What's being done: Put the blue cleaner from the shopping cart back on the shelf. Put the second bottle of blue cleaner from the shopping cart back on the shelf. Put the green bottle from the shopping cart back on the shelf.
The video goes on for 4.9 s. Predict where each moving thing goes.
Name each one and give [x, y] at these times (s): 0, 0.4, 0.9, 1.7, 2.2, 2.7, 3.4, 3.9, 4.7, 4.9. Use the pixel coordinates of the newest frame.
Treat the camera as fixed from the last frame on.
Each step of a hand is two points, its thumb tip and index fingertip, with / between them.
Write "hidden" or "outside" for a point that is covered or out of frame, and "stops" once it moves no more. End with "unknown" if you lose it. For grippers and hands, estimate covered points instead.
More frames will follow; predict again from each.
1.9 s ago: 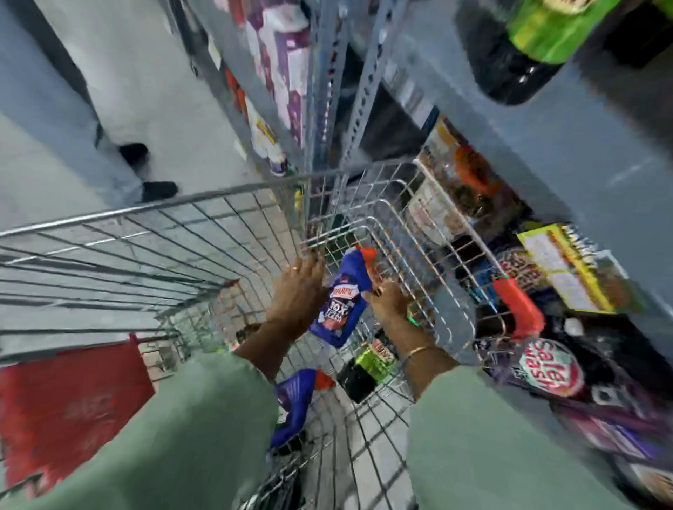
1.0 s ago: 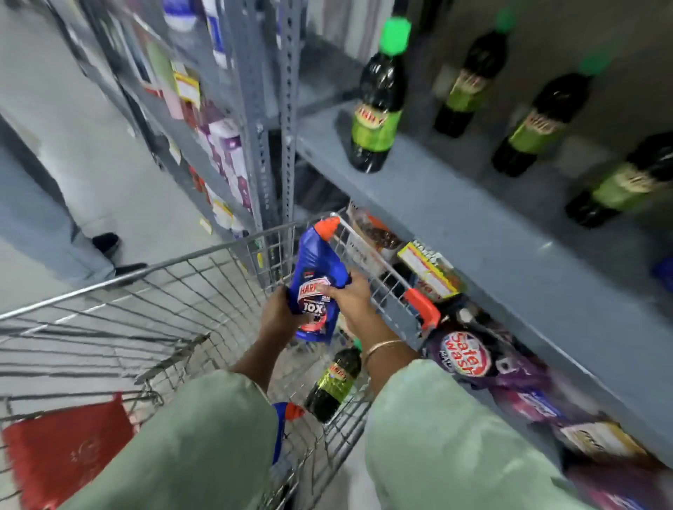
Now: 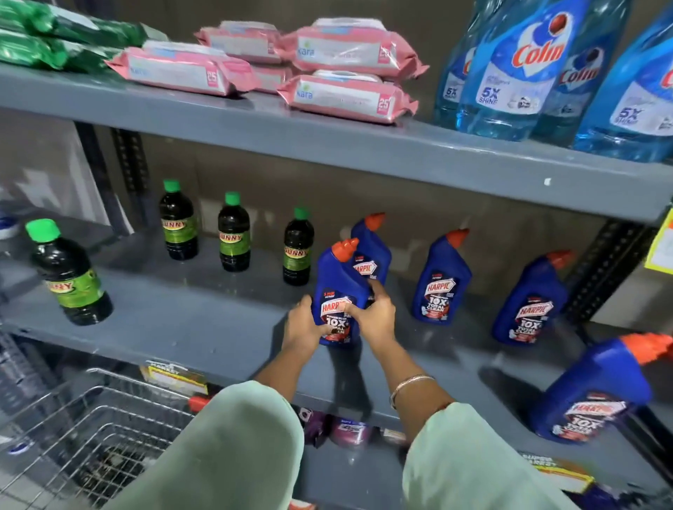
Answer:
blue Harpic cleaner bottle: outside outside outside outside [27, 440] [254, 295] [436, 327] [438, 331] hidden hidden
left hand: [330, 333]/[316, 310] [226, 341]/[215, 326] outside outside [46, 461]/[36, 446] [244, 329]/[240, 303] [420, 350]/[407, 330] [320, 342]/[316, 347] outside outside
right hand: [341, 306]/[361, 283] [274, 335]/[298, 336] [120, 479]/[140, 467] outside [80, 440]/[89, 403] [262, 325]/[277, 293] [434, 350]/[448, 332] [362, 368]/[378, 384] [154, 503]/[173, 501] [164, 507]/[178, 503]

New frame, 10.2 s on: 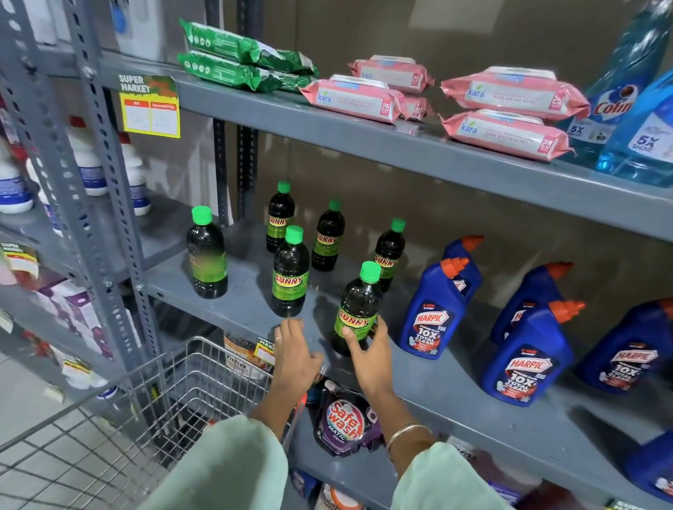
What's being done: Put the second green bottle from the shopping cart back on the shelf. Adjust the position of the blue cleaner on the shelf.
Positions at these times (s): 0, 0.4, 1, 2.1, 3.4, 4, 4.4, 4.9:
blue Harpic cleaner bottle: [434, 311] [434, 311] [434, 311] [434, 311] [435, 309] [451, 339] stops
left hand: [310, 351]/[299, 324] [303, 305]/[275, 291] [286, 319]/[276, 298] [285, 322]/[278, 298] [420, 343]/[405, 326] [426, 370]/[413, 361] [425, 373]/[413, 363] [459, 414]/[443, 390]
right hand: [340, 333]/[368, 310] [334, 340]/[364, 319] [328, 337]/[358, 327] [331, 336]/[357, 322] [435, 343]/[443, 338] [453, 374]/[459, 369] [453, 375]/[459, 370] [486, 400]/[502, 394]

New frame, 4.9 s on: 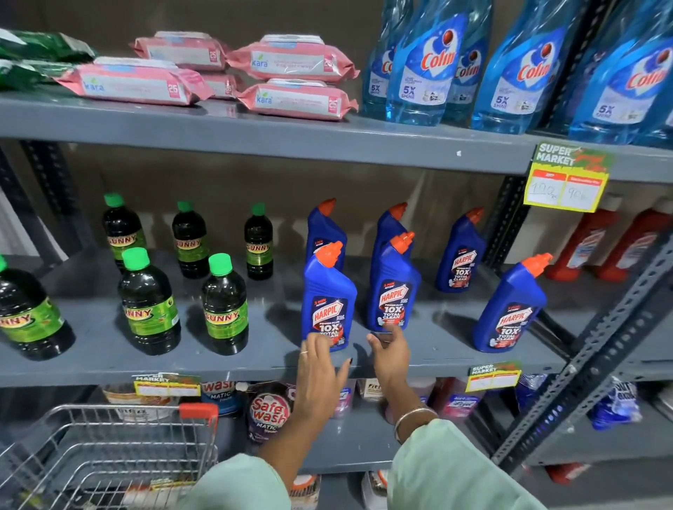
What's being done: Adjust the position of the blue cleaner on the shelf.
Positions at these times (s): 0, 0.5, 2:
blue Harpic cleaner bottle: [392, 288] [389, 287] [445, 314]
left hand: [349, 359]/[332, 345] [383, 321]/[366, 312] [414, 289]/[394, 256]
right hand: [370, 337]/[382, 327] [396, 315]/[399, 308] [451, 279]/[480, 250]

